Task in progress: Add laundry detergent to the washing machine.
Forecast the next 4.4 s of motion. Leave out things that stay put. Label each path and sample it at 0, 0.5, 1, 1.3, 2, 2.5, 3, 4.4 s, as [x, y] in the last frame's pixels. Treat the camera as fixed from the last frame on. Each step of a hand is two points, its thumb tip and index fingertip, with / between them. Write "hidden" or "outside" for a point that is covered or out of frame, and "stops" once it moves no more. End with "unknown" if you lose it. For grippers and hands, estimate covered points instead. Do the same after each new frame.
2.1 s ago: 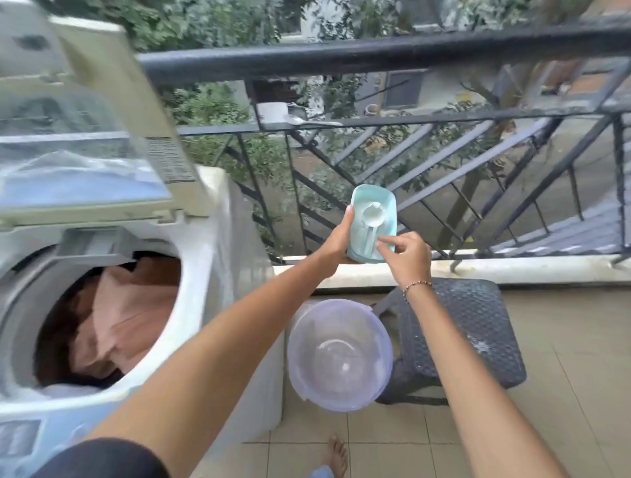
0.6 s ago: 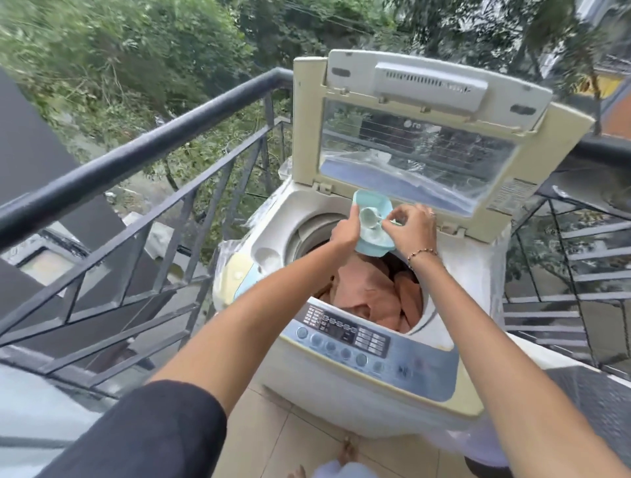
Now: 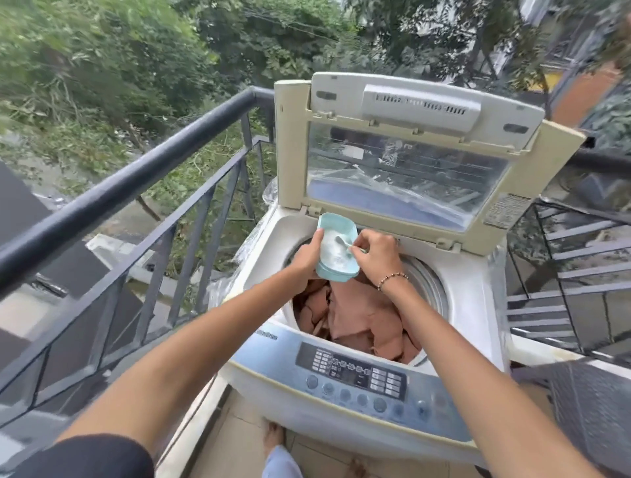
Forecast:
light blue detergent tub: [337, 248] [325, 243] [333, 245] [334, 251] [329, 254] [324, 247] [329, 253] [335, 259]
small plastic detergent scoop: [343, 242] [327, 235] [345, 232] [374, 235] [369, 233] [329, 248] [335, 249] [362, 240]
left hand: [323, 228]/[332, 245] [318, 226]/[328, 243] [322, 226]/[333, 241] [322, 232]/[332, 249] [316, 236]/[326, 252] [317, 232]/[330, 248] [326, 242]/[323, 255] [322, 247]/[331, 256]
right hand: [351, 247]/[356, 248] [332, 239]/[337, 240] [355, 239]/[359, 239] [381, 242]/[387, 242] [375, 239]/[378, 243] [338, 256]/[341, 259] [340, 250]/[344, 253] [372, 243]/[378, 249]

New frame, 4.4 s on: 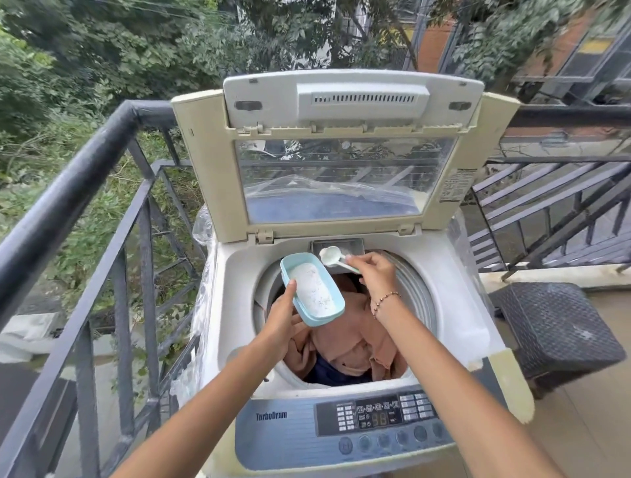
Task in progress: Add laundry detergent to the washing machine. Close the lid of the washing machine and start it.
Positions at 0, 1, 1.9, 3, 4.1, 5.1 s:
light blue detergent tub: [312, 289] [459, 321] [597, 301] [567, 310] [580, 307] [572, 313]
small plastic detergent scoop: [334, 258] [458, 311] [595, 295] [567, 308] [580, 302] [571, 310]
left hand: [295, 281]/[305, 284] [470, 322]/[470, 331] [614, 298]/[604, 301] [586, 315]/[592, 314] [580, 285]/[574, 279] [375, 285]/[367, 272]
right hand: [346, 258]/[356, 263] [520, 330]/[509, 322] outside [615, 304]/[603, 303] [614, 300]/[604, 289] [438, 275]/[427, 268]

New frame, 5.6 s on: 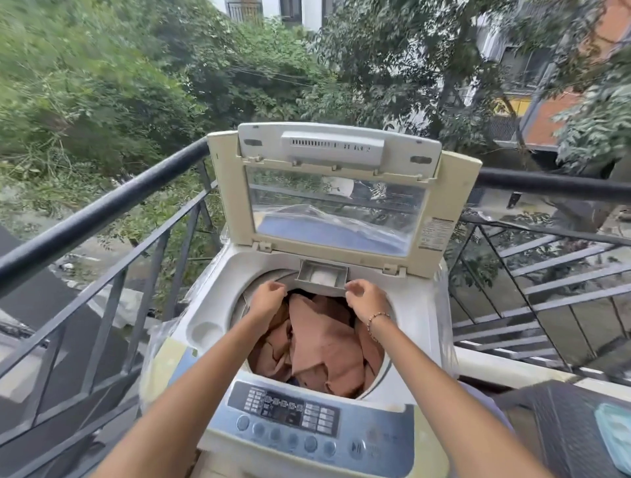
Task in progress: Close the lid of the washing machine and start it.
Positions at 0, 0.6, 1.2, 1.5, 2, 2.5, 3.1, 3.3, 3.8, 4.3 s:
washing machine lid with window: [335, 202] [335, 202] [335, 202] [335, 202] [335, 202] [338, 204] [335, 206] [333, 211] [315, 231] [308, 301]
left hand: [283, 292]/[288, 289] [286, 288]/[292, 287] [299, 273]/[302, 266] [303, 268]/[301, 276] [295, 212]/[296, 210] [284, 130]/[290, 115] [284, 127]/[286, 119] [277, 139]/[279, 132] [245, 231]/[263, 224] [238, 362]/[248, 359]
right hand: [349, 294]/[344, 290] [345, 298]/[347, 295] [342, 278]/[352, 275] [337, 278]/[347, 274] [340, 227]/[330, 238] [359, 149]/[363, 136] [363, 136]/[371, 133] [363, 144]/[371, 151] [338, 249]/[335, 240] [321, 394]/[319, 378]

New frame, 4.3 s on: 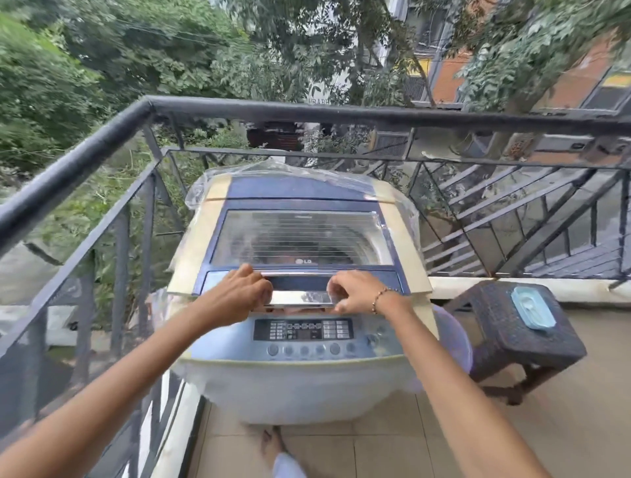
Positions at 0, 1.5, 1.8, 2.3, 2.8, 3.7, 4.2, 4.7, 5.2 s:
left hand: [252, 305]/[264, 297] [260, 312]/[277, 303] [262, 311]/[270, 302] stops
right hand: [336, 309]/[331, 298] [398, 312]/[377, 294] [405, 330]/[383, 324] [409, 359]/[387, 331] [398, 344]/[383, 338] [378, 377]/[366, 342] [314, 380]/[299, 349] [307, 374]/[291, 350] [315, 386]/[293, 350]

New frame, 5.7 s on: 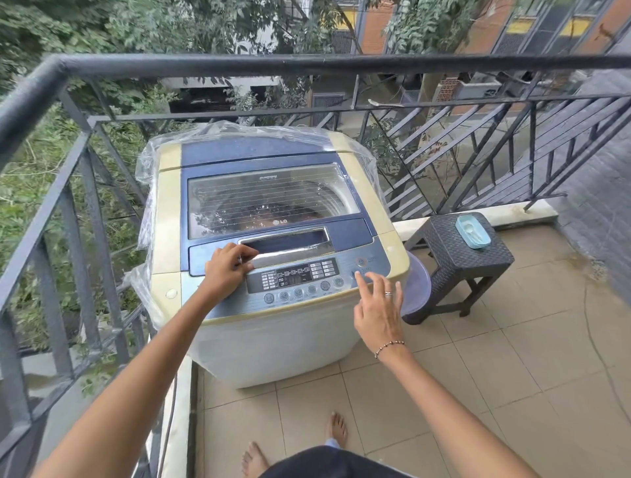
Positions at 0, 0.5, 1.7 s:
right hand: [364, 307]/[360, 276] [370, 300]/[360, 275] [352, 279]/[353, 276]

